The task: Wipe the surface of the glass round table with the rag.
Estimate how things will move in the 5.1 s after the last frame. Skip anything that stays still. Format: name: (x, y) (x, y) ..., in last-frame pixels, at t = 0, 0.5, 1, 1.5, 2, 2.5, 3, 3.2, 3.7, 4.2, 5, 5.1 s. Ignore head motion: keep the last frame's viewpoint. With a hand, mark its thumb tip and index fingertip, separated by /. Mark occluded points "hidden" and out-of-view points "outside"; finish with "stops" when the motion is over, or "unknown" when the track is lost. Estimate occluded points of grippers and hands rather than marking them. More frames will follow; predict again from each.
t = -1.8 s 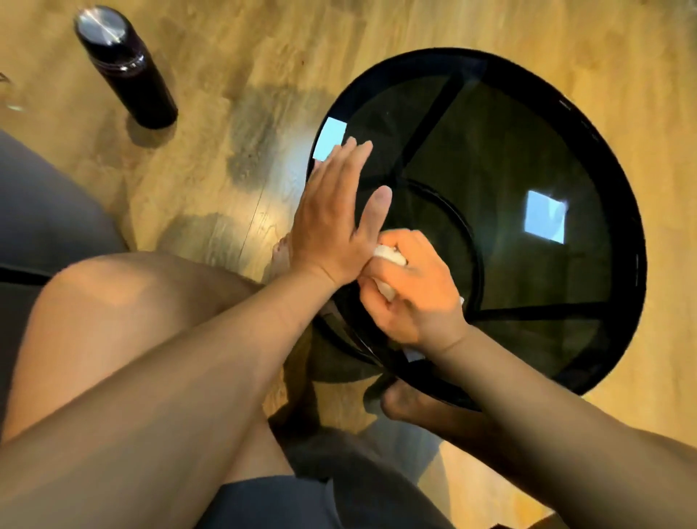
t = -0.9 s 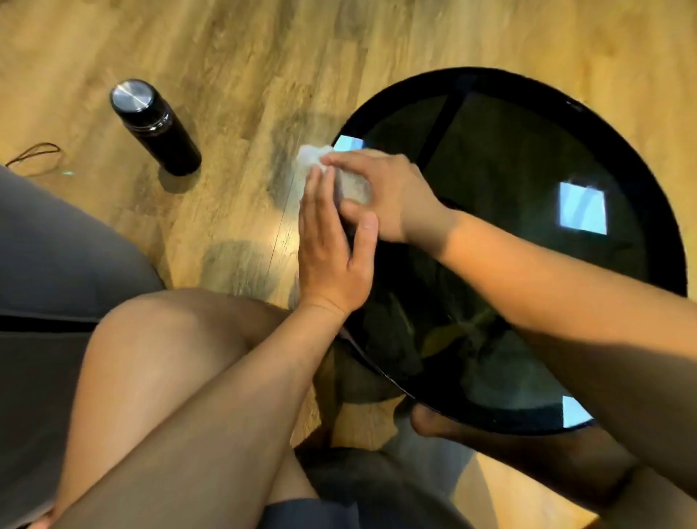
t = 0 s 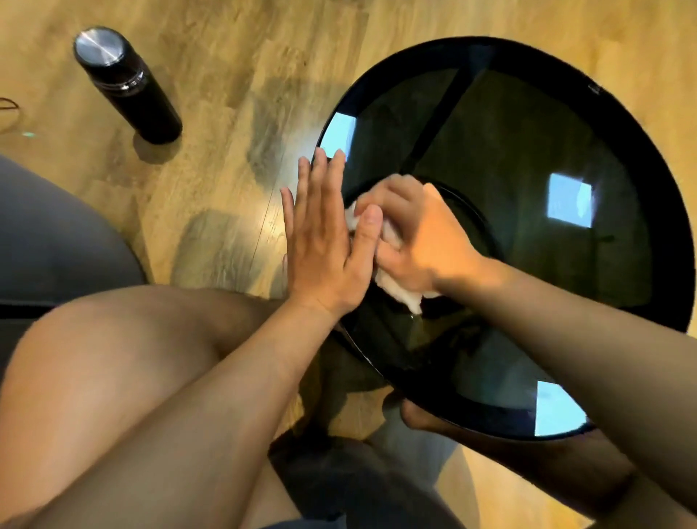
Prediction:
white cloth rag: (389, 256) (447, 131) (667, 277) (414, 337) (450, 302) (633, 260) (473, 259) (624, 235) (617, 254) (511, 157) (656, 181) (622, 167)
left hand: (368, 204)/(335, 155) (376, 204)/(349, 155) (386, 210)/(365, 163) (381, 211)/(365, 164) (376, 205)/(357, 159) (377, 202)/(356, 155) (404, 223)/(394, 173) (401, 217)/(386, 169) (395, 213)/(382, 166) stops
right hand: (362, 215)/(360, 195) (422, 113)/(439, 104) (657, 264)/(671, 252) (415, 365)/(421, 327) (418, 313)/(427, 284) (635, 231)/(659, 212) (496, 253)/(487, 225) (647, 202)/(661, 182) (645, 211)/(640, 218) (605, 175)/(608, 146) (628, 199)/(641, 178) (593, 186)/(608, 168)

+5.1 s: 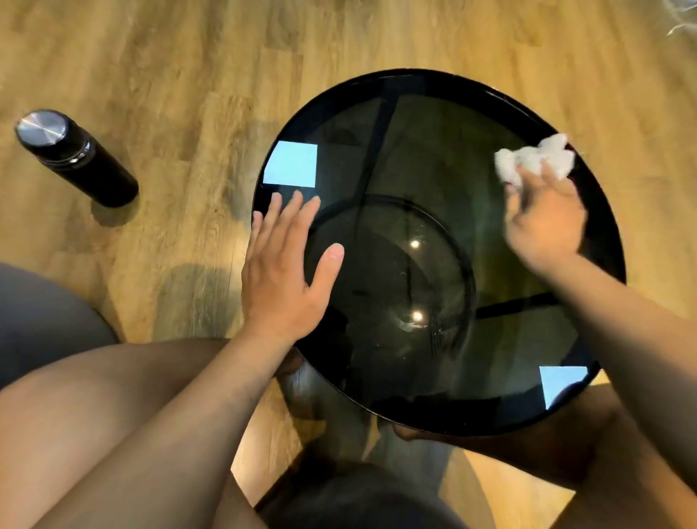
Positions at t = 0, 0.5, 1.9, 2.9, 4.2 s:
white cloth rag: (534, 164) (514, 206) (429, 138) (353, 154) (501, 111)
left hand: (331, 240)/(314, 199) (334, 244)/(308, 193) (330, 239)/(310, 198) (326, 241)/(293, 192) (348, 254)/(317, 208)
right hand: (513, 184)/(525, 166) (529, 238)/(520, 212) (415, 174)/(427, 161) (318, 187)/(320, 173) (499, 102)/(489, 112)

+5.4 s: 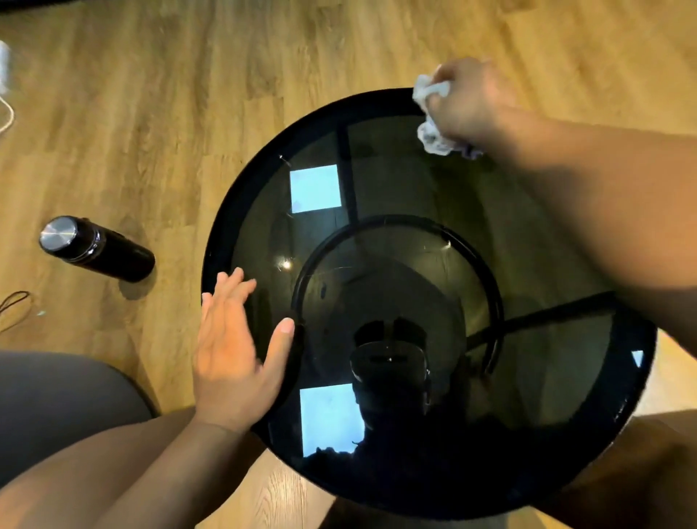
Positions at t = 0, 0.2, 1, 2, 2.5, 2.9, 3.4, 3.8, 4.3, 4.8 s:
white cloth rag: (436, 118) (535, 160) (221, 253) (248, 291) (554, 286) (272, 335) (584, 310) (272, 410) (526, 395) (496, 457)
left hand: (287, 318)/(256, 280) (282, 319)/(251, 276) (231, 314)/(201, 266) (232, 314)/(221, 266) (245, 312)/(223, 266) (240, 315)/(222, 265) (256, 313)/(236, 267) (251, 303)/(239, 263) (259, 308)/(239, 265) (259, 310)/(247, 268)
right hand: (432, 97)/(433, 90) (532, 141)/(538, 130) (206, 275)/(219, 272) (228, 323)/(228, 303) (537, 268)/(554, 255) (257, 385)/(258, 350) (580, 309)/(582, 281) (249, 441)/(254, 419) (494, 362)/(498, 349) (471, 465)/(471, 438)

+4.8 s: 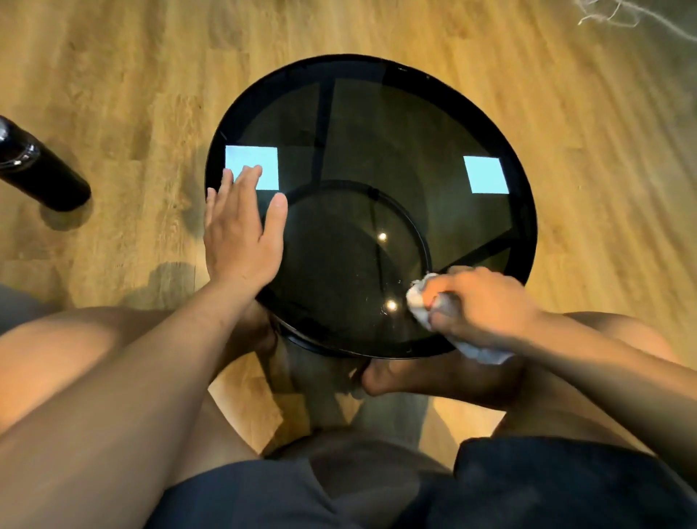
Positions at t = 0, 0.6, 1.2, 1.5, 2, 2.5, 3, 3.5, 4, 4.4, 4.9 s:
white cloth rag: (441, 311) (291, 307) (295, 106) (464, 137) (473, 331) (361, 301) (215, 284) (206, 195) (228, 152) (220, 261) (322, 80)
left hand: (275, 196)/(258, 167) (196, 160)/(200, 144) (273, 207)/(252, 170) (272, 204)/(252, 170) (279, 207)/(250, 170) (286, 247)/(249, 213) (369, 294)/(354, 259) unknown
right hand: (425, 315)/(424, 305) (251, 296)/(253, 289) (290, 61)/(287, 67) (468, 106)/(468, 114) (473, 283)/(477, 289) (381, 233)/(360, 242) (222, 291)/(221, 288) (166, 208)/(197, 204) (183, 137)/(210, 150) (209, 272)/(230, 265) (301, 44)/(325, 65)

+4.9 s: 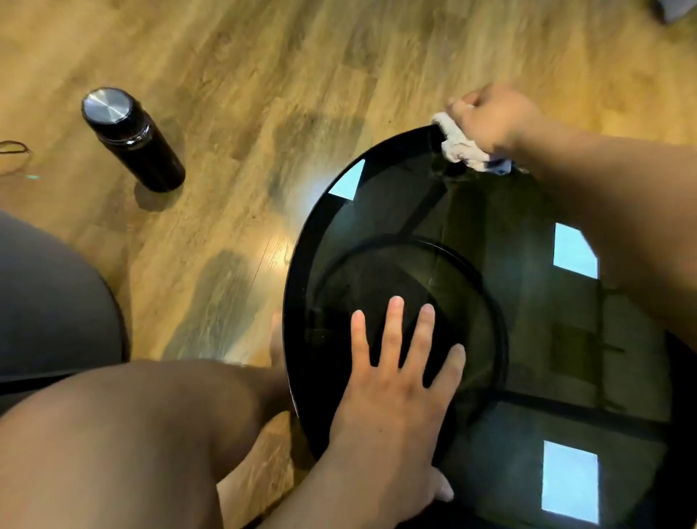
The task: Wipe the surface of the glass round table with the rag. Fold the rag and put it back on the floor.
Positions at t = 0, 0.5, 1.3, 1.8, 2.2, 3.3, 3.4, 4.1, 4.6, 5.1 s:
white cloth rag: (468, 149) (676, 311) outside (344, 460) (244, 302) outside outside outside outside outside
left hand: (453, 471)/(466, 333) (459, 473)/(483, 336) (386, 415)/(340, 338) (251, 325)/(280, 338) (175, 264)/(212, 287) (454, 494)/(455, 414) (453, 491)/(454, 414) (488, 498)/(466, 447) outside outside
right hand: (459, 103)/(478, 134) (680, 272)/(682, 289) outside (349, 472)/(342, 431) (226, 357)/(246, 344) outside outside outside outside outside

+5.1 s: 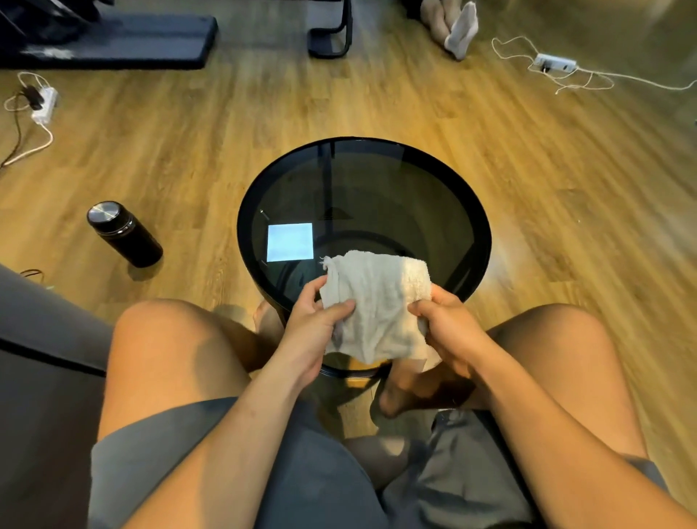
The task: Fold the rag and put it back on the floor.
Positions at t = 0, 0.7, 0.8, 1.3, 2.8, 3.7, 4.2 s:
white cloth rag: (376, 305) (382, 303) (388, 306) (385, 313) (366, 207) (380, 255) (576, 294)
left hand: (355, 303)/(338, 278) (352, 308)/(351, 283) (362, 309)/(365, 301) (352, 293)/(359, 284) (335, 235)/(340, 201) (365, 257)/(358, 261) (552, 284)/(540, 271)
right hand: (408, 307)/(395, 285) (429, 300)/(420, 278) (428, 296)/(416, 281) (383, 287)/(367, 278) (397, 230)/(399, 214) (400, 231)/(411, 233) (598, 301)/(609, 283)

